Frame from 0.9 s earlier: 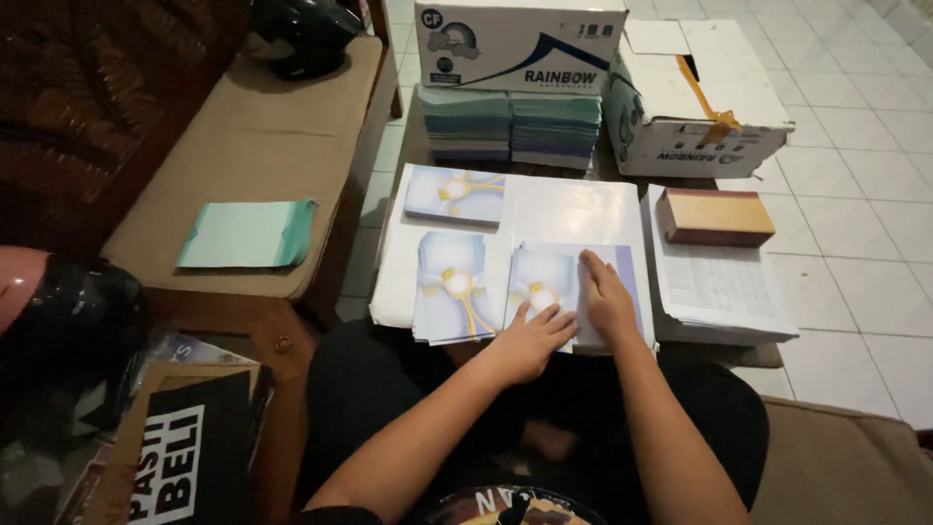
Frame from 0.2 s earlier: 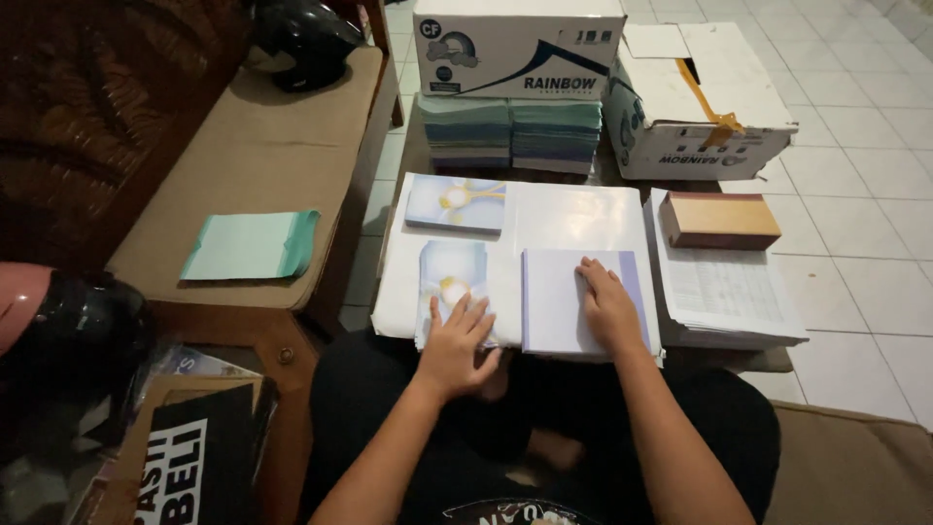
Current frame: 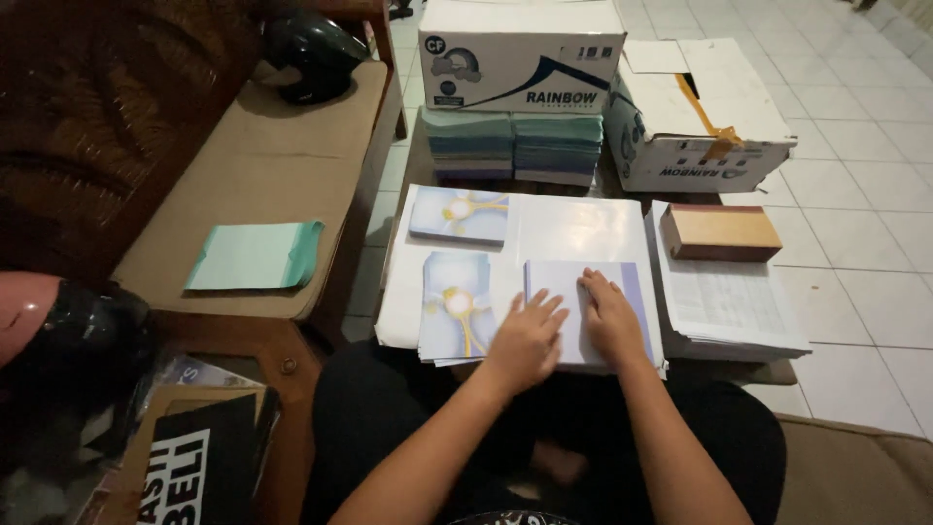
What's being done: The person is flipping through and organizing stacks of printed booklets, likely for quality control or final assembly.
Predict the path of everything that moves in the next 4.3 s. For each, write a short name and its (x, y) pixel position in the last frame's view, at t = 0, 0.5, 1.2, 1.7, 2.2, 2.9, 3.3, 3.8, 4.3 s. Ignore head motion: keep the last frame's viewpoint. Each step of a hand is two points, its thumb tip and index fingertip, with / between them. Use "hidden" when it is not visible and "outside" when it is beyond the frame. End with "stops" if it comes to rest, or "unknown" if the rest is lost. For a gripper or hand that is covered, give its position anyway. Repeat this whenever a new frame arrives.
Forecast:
lavender printed booklet cover with gold design: (582, 312) (582, 312) (584, 307) (566, 308) (555, 303) (542, 305) stops
left hand: (559, 342)/(569, 310) (583, 329)/(577, 292) (577, 322)/(573, 291) (581, 287)/(577, 284) (557, 302)/(527, 282) (545, 282)/(517, 245) (560, 307)/(558, 276) (568, 281)/(568, 258) (570, 277)/(571, 258)
right hand: (591, 299)/(578, 280) (592, 302)/(593, 283) (622, 317)/(646, 301) (588, 318)/(578, 295) (597, 321)/(593, 295) (573, 335)/(572, 306) (574, 317)/(567, 287) (579, 342)/(572, 307) (575, 319)/(573, 288)

